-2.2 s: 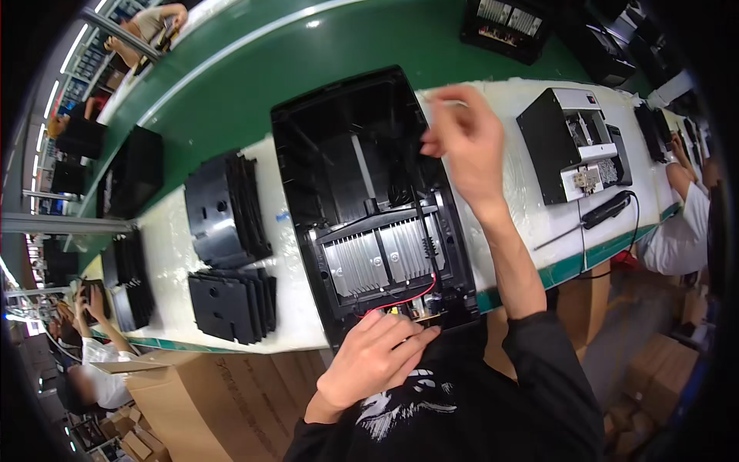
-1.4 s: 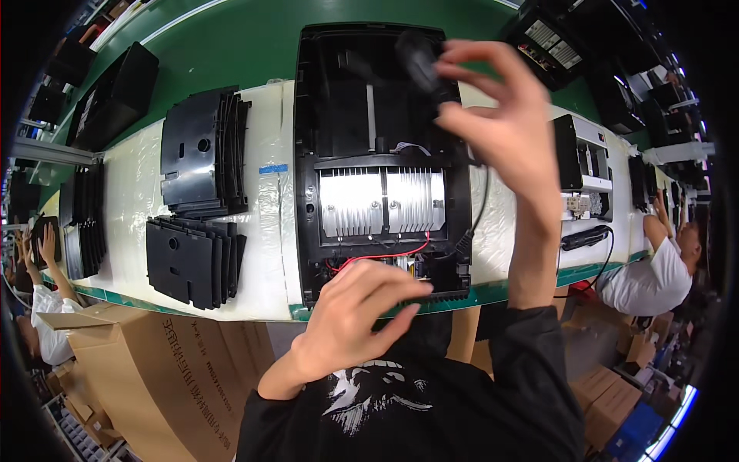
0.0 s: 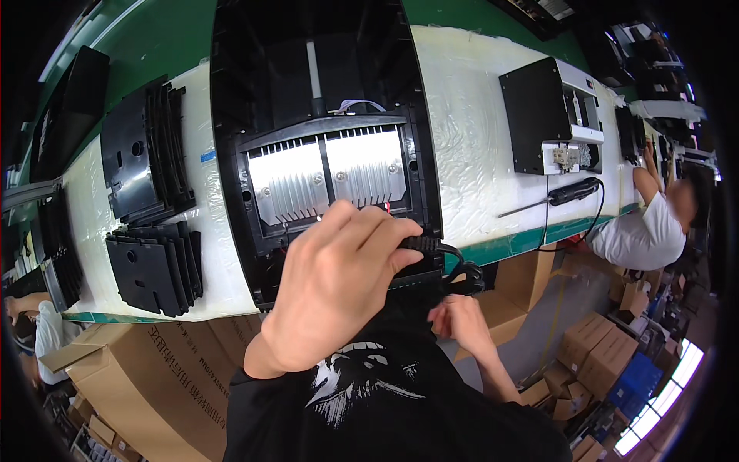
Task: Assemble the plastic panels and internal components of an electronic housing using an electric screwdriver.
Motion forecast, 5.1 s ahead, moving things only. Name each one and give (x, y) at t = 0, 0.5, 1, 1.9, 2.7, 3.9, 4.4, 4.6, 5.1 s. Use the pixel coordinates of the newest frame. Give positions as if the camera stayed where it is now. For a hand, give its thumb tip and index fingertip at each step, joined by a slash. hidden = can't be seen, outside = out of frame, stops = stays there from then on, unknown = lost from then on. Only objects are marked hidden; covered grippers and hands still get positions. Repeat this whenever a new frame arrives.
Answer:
black plastic housing with heat sinks: (322, 129) (319, 134) (322, 131) (328, 128) (308, 140) (308, 134) stops
bundled black power cord: (464, 275) (449, 262) (458, 251) (447, 268) (428, 280) stops
black plastic divider panel: (141, 275) (141, 275) (141, 275) (141, 275) (141, 275) (152, 277) (150, 285) (148, 284) (167, 246)
left hand: (406, 256)/(407, 232) (414, 268)/(417, 251) (407, 257)/(408, 250) (411, 261)/(415, 253) (257, 248)/(228, 180) (130, 287)/(108, 293) (127, 300)/(111, 307) (115, 317)/(101, 315) (122, 327)/(89, 325)
right hand: (447, 291)/(439, 313) (435, 272)/(449, 270) (441, 264)/(462, 265) (443, 254)/(453, 253) (463, 237)/(443, 244) (484, 228)/(452, 223) (513, 211)/(480, 204) (536, 206)/(505, 199) (323, 360)/(265, 263)

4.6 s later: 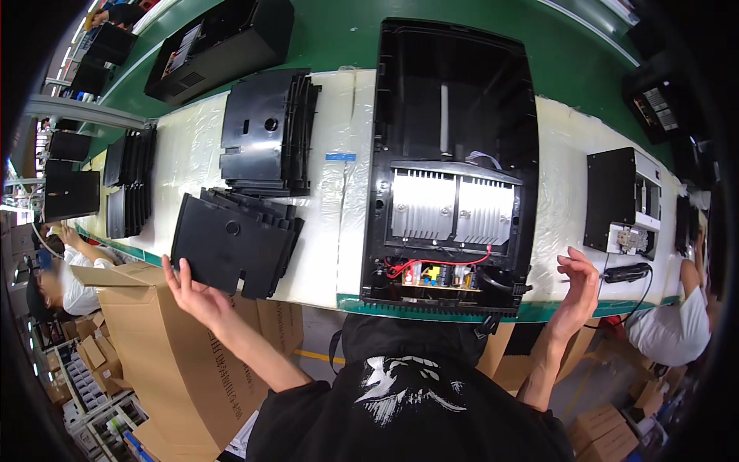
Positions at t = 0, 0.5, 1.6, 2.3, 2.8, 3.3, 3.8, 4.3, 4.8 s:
black plastic divider panel: (229, 247) (316, 219) (441, 87) (434, 108) (431, 122) (436, 144) (462, 144) stops
black electric screwdriver: (625, 274) (625, 274) (625, 274) (625, 274) (625, 274) (625, 274) (625, 274) (623, 272) (683, 339)
left hand: (182, 263)/(166, 256) (232, 272)/(187, 258) (375, 183)/(378, 130) (371, 183)/(367, 134) (372, 185)/(369, 134) (374, 187)/(370, 133) (369, 187)/(367, 134) (366, 187)/(366, 137) (364, 188)/(359, 135)
right hand: (594, 275)/(572, 265) (415, 354)/(421, 259) (542, 118)/(516, 61) (534, 129)/(499, 86) (504, 131)/(485, 107) (490, 155)/(486, 139) (649, 247)/(657, 236) (626, 261)/(629, 280) (693, 350)/(694, 332)

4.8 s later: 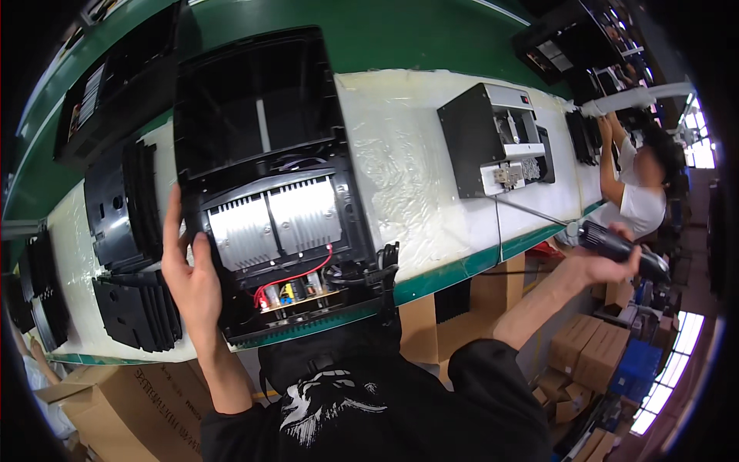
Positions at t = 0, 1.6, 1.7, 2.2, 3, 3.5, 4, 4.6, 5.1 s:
black plastic housing with heat sinks: (268, 185) (277, 186) (282, 183) (285, 182) (284, 184) (285, 184) stops
black electric screwdriver: (618, 248) (669, 296) (651, 334) (533, 339) (519, 321) (518, 321) (626, 298) (613, 203) (587, 144)
left hand: (199, 235)/(178, 187) (224, 243)/(209, 197) (229, 241)/(217, 194) (227, 241)/(224, 200) (229, 251)/(220, 204) (227, 241)/(228, 205) (223, 246)/(221, 210) (217, 249)/(214, 208) (230, 242)/(229, 208)
right hand: (638, 251)/(630, 235) (695, 320)/(700, 301) (663, 406)/(671, 370) (537, 438)/(642, 305) (526, 413)/(600, 268) (527, 422)/(623, 286) (642, 352)/(656, 277) (656, 244)/(623, 187) (629, 123)/(601, 115)

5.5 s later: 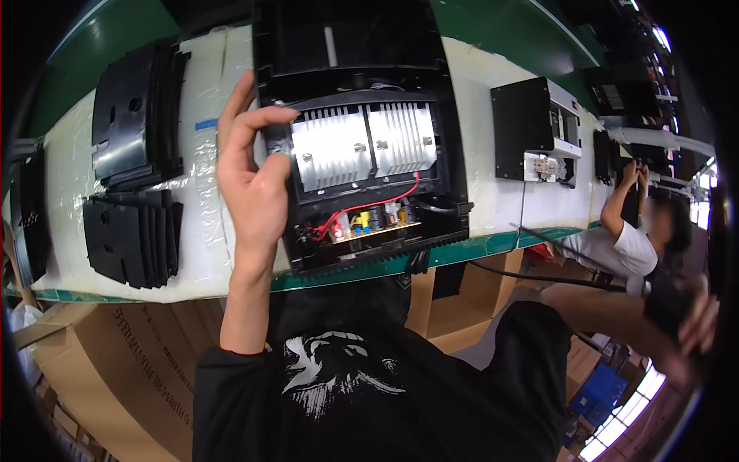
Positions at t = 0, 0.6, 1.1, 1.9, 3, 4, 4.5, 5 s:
black plastic housing with heat sinks: (358, 109) (348, 112) (347, 112) (332, 116) (333, 180) (342, 176) (341, 177) (352, 174)
black electric screwdriver: (631, 189) (529, 371) (438, 358) (400, 363) (641, 300) (642, 141) (634, 143) (619, 147)
left hand: (279, 152)/(295, 118) (284, 155)/(301, 124) (287, 154)/(308, 123) (295, 156)/(311, 122) (241, 254)/(227, 195) (254, 251)/(243, 199) (263, 248)/(257, 215) (269, 249)/(266, 223)

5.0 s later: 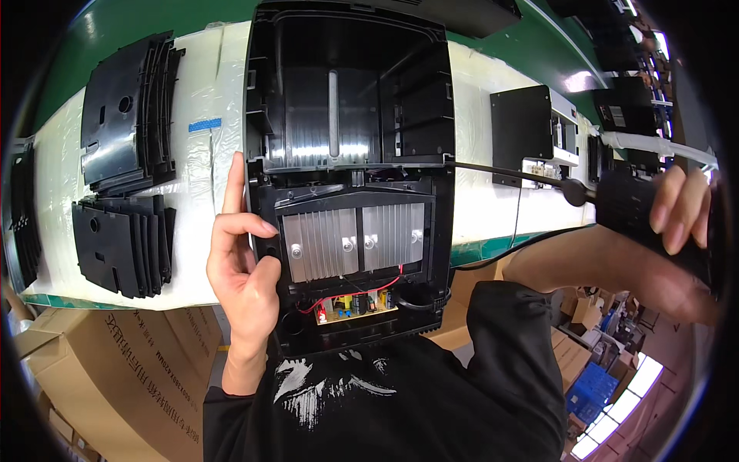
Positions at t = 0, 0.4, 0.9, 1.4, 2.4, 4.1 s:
black plastic housing with heat sinks: (352, 182) (347, 182) (344, 187) (344, 188) (330, 184) (381, 216)
black electric screwdriver: (620, 159) (600, 171) (576, 172) (576, 175) (636, 277) (691, 174)
left hand: (266, 260)/(264, 236) (264, 263)/(262, 241) (268, 270)/(252, 247) (265, 271)/(252, 247) (259, 267)/(245, 239) (300, 227)/(325, 160)

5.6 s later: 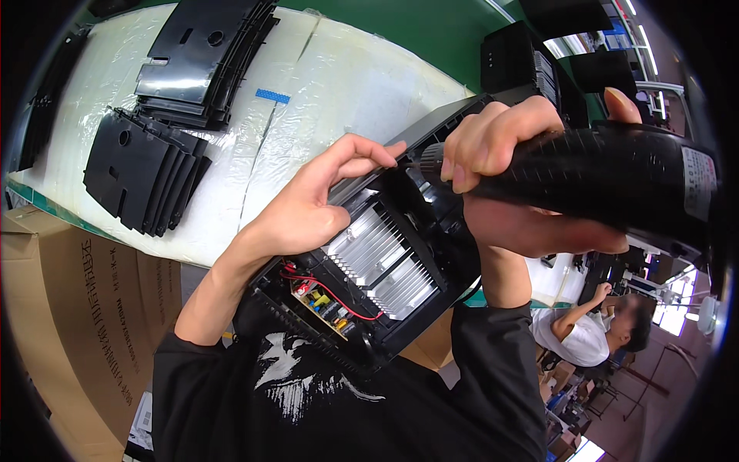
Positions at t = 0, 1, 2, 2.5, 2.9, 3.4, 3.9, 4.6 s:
black plastic housing with heat sinks: (387, 231) (406, 201) (472, 194) (426, 164) (418, 161) (413, 157) (414, 158) (417, 162)
black electric screwdriver: (577, 179) (623, 350) (622, 253) (621, 305) (603, 322) (566, 352) (559, 343) (556, 344)
left hand: (340, 218)/(390, 167) (374, 114)/(431, 116) (503, 214)/(531, 217) (401, 306)/(440, 286) (379, 290)/(421, 273) (372, 291)/(417, 270) (375, 293)/(419, 271) (388, 289)/(416, 272)
right hand: (628, 276)/(619, 81) (609, 416)/(641, 359) (643, 262)/(626, 237) (650, 322)/(632, 293) unknown

